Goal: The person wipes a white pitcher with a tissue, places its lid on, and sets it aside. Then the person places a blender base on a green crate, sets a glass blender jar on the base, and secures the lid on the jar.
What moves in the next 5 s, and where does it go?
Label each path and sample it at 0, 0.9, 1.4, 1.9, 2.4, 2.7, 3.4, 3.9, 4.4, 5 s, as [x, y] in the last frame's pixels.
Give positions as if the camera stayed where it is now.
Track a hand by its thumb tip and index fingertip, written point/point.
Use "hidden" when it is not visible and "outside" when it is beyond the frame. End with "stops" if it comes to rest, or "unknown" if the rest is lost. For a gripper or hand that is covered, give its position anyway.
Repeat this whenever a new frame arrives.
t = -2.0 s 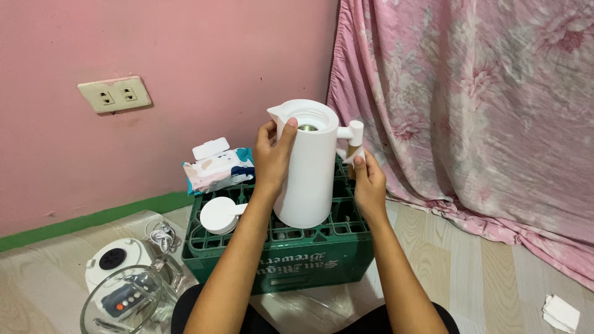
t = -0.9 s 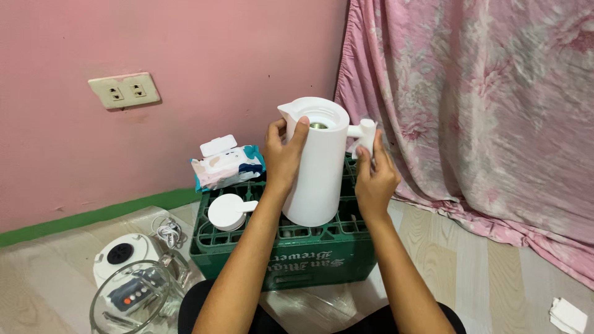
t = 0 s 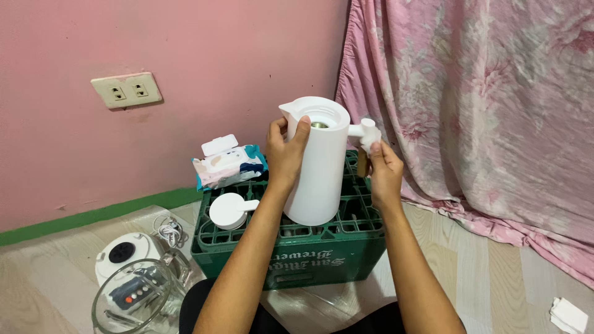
crumpled white tissue: [369, 138] [354, 161] [366, 131] [369, 128] [388, 131] [394, 131] [393, 163] [393, 156] [394, 130] [393, 160]
left hand: [305, 120]/[293, 122] [305, 121]/[294, 124] [305, 121]/[293, 122] [309, 120]/[297, 122] [328, 122]/[315, 121] stops
right hand: [375, 142]/[363, 137] [375, 162]/[361, 157] [364, 143]/[369, 123] [367, 135]/[371, 121] [384, 138]/[393, 122] [392, 138]/[398, 124] [391, 165]/[390, 157] [393, 156]/[391, 151] [397, 134]/[399, 125] [392, 160]/[392, 152]

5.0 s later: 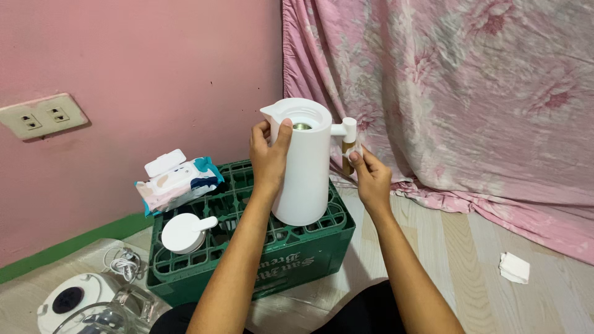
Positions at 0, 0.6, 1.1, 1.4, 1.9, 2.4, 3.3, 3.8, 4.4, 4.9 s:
crumpled white tissue: [353, 152] [354, 158] [355, 134] [350, 155] [346, 171] [347, 147] [353, 169] [349, 167] [340, 165] [360, 138]
right hand: [352, 152]/[351, 144] [358, 158]/[345, 149] [362, 136]/[349, 135] [346, 157]/[353, 139] [340, 169]/[353, 154] [347, 147]/[342, 140] [359, 168]/[345, 162] [352, 166]/[347, 160] [361, 156]/[356, 149] [361, 138]/[357, 130]

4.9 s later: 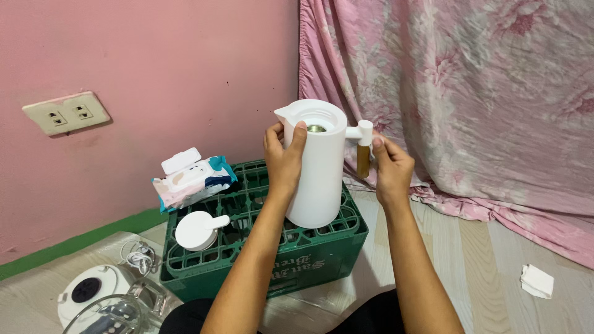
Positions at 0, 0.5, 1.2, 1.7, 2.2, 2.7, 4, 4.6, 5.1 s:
crumpled white tissue: [375, 141] [361, 159] [360, 143] [357, 157] [363, 153] [333, 145] [323, 168] [333, 189] [328, 185]
left hand: [302, 125]/[287, 124] [301, 124]/[287, 124] [302, 124]/[286, 125] [302, 125]/[286, 126] [299, 128]/[287, 126] [297, 147]/[280, 132] [300, 182]/[282, 163] [301, 184]/[282, 166] [300, 187]/[282, 170]
right hand: [376, 141]/[372, 132] [368, 155]/[372, 138] [357, 147]/[374, 128] [353, 158]/[374, 137] [372, 156]/[377, 138] [335, 139]/[341, 120] [327, 173]/[334, 152] [333, 188]/[341, 172] [326, 193]/[335, 175]

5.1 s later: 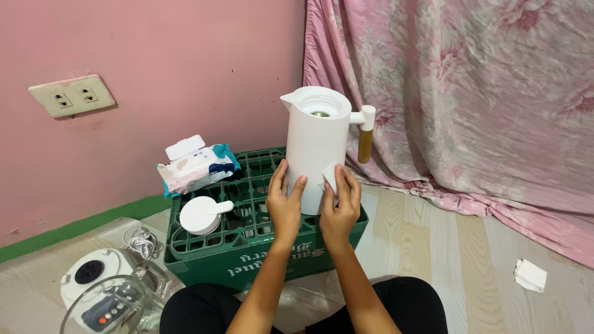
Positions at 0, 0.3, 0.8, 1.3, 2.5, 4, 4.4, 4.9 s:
crumpled white tissue: [331, 176] [339, 188] [328, 194] [321, 195] [287, 184] [282, 196] [256, 218] [260, 226]
left hand: [303, 178]/[286, 161] [304, 187]/[288, 172] [315, 193]/[307, 182] [322, 199]/[315, 185] [287, 187]/[284, 181] [285, 199]/[279, 193] [266, 218]/[261, 211] [271, 226]/[267, 224]
right hand: [329, 184]/[340, 166] [338, 192]/[346, 177] [327, 196]/[331, 182] [318, 199]/[331, 183] [330, 196]/[346, 174] [296, 208]/[299, 191] [269, 220]/[269, 208] [273, 225]/[272, 217]

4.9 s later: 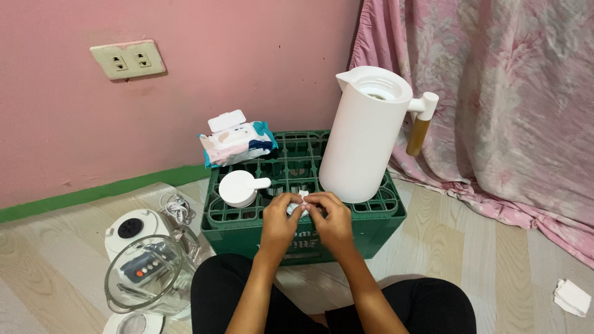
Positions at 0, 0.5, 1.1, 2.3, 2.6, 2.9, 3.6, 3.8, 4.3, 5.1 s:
white pitcher lid with tab: [239, 188] [239, 188] [240, 191] [385, 73] [393, 69] [386, 73] [385, 76] stops
left hand: [305, 206]/[301, 204] [292, 197]/[290, 194] [258, 200]/[222, 183] [393, 101]/[352, 51] [404, 95]/[367, 49] [397, 94]/[362, 54] [396, 95]/[362, 61] [394, 97]/[361, 66] [387, 98]/[359, 64] [362, 91]/[357, 66]
right hand: [307, 205]/[307, 198] [302, 199]/[301, 191] [261, 191]/[257, 180] [428, 81]/[429, 67] [431, 77]/[433, 64] [422, 79]/[424, 66] [419, 79]/[420, 70] [418, 80]/[417, 71] [416, 84]/[415, 74] [399, 107]/[394, 87]

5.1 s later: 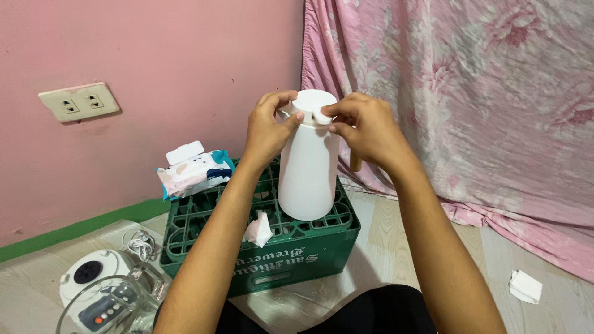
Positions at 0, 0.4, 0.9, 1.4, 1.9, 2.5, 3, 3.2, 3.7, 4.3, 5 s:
white pitcher lid with tab: [314, 106] [307, 106] [300, 103] [299, 104] [311, 108] [316, 109] [316, 111] [316, 110] [311, 109] [304, 110] [306, 108]
left hand: [301, 116]/[294, 94] [299, 117]/[289, 99] [297, 120]/[283, 104] [298, 119]/[274, 106] stops
right hand: [329, 127]/[322, 111] [312, 119]/[306, 109] [293, 116]/[291, 104] [294, 101]/[291, 95] [302, 94]/[301, 89] [329, 98]/[332, 93] [331, 122]/[341, 106] [332, 118]/[341, 107] [315, 122]/[315, 115] [291, 115]/[304, 110] [287, 99]/[302, 96]

